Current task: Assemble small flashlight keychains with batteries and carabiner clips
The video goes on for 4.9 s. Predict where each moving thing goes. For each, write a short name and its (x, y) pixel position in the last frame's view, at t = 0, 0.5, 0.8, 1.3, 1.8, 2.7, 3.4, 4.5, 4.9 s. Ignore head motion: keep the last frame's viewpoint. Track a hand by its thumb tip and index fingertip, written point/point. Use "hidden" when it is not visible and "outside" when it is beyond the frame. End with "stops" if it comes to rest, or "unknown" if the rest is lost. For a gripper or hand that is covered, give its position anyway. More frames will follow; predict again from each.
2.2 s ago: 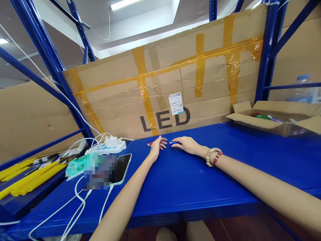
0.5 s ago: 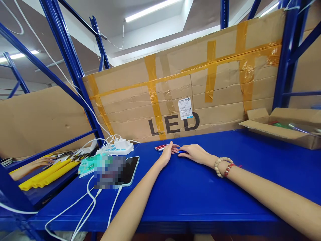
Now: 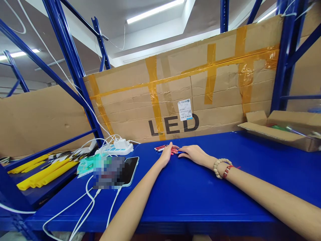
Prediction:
left hand: (172, 140)/(179, 149) (172, 140)/(180, 149) (172, 140)/(180, 149) (172, 141)/(179, 148) (172, 141)/(180, 149) (172, 141)/(179, 148) (172, 141)/(180, 149) (178, 146)/(181, 149) (182, 151)/(181, 150)
right hand: (177, 155)/(178, 154) (178, 155)/(177, 153) (177, 155)/(176, 152) (178, 153)/(178, 151) (178, 155)/(176, 151) (178, 154)/(176, 150) (179, 156)/(176, 154) (178, 156)/(174, 150) (185, 151)/(184, 151)

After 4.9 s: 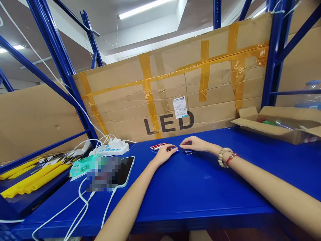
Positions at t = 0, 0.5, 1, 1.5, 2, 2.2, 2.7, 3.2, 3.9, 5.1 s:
blue flashlight body: (172, 149) (171, 145) (168, 141) (167, 142) (171, 146) (173, 149) (175, 152) stops
blue flashlight cap with carabiner clip: (188, 152) (188, 152) (188, 152) (174, 156) (180, 151) (182, 150) (182, 143) (177, 140) stops
left hand: (177, 149)/(177, 147) (171, 146)/(173, 145) (169, 143)/(169, 141) (170, 144)/(170, 142) (173, 147)/(174, 146) (174, 150)/(175, 149) (175, 147)/(174, 142) (175, 141)/(176, 141) (175, 141)/(177, 148) (180, 143)/(180, 144)
right hand: (180, 149)/(180, 149) (181, 146)/(184, 146) (185, 152)/(183, 150) (179, 155)/(180, 156) (183, 153)/(184, 152) (187, 153)/(185, 151) (179, 142)/(178, 143) (177, 140)/(174, 138) (176, 146)/(172, 143) (177, 142)/(174, 142)

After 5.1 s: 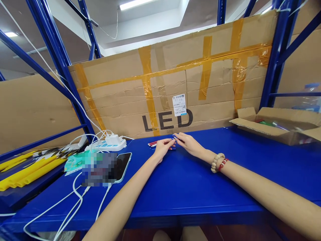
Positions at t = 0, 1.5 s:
right hand: (175, 139)/(172, 139) (181, 139)/(179, 138)

